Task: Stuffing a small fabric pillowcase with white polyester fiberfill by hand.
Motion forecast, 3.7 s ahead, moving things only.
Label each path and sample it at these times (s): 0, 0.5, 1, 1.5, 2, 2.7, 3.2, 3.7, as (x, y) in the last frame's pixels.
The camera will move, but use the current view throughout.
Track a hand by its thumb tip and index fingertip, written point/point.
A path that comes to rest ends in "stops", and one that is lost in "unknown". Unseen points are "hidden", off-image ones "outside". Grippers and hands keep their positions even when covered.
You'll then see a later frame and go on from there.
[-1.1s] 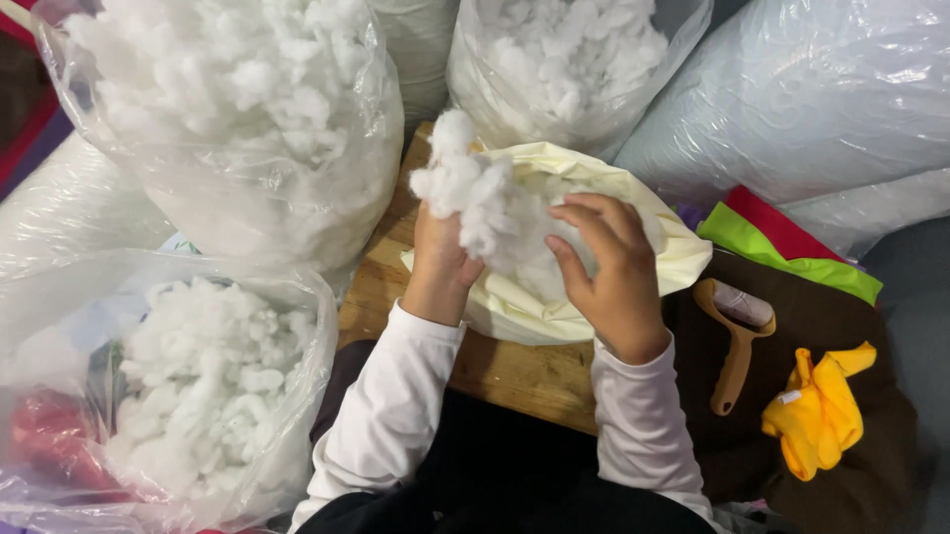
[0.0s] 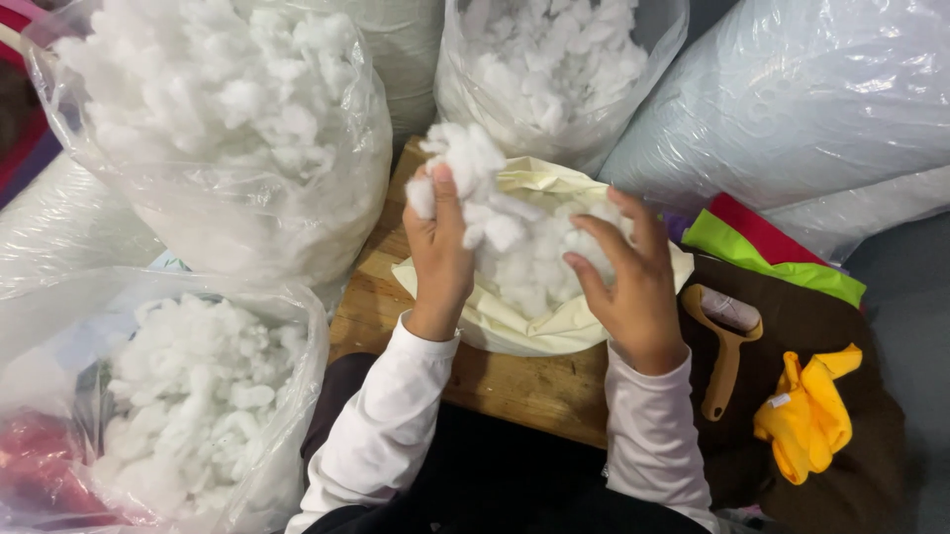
clump of white fiberfill: (469, 184) (464, 202) (473, 196) (489, 202) (510, 211) hidden hidden hidden
left hand: (441, 171)/(467, 165) (470, 174)/(501, 185) (484, 174)/(504, 177) (506, 184)/(534, 184) (517, 208)/(522, 198) (518, 310)/(534, 288) (528, 287)/(517, 228) (489, 208)/(466, 164)
right hand: (570, 251)/(576, 217) (620, 203)/(607, 215) (605, 212)/(584, 223) (539, 259)/(544, 209) (562, 305)/(549, 303) (596, 273)/(578, 270) (575, 249)/(561, 224) (693, 269)/(677, 254)

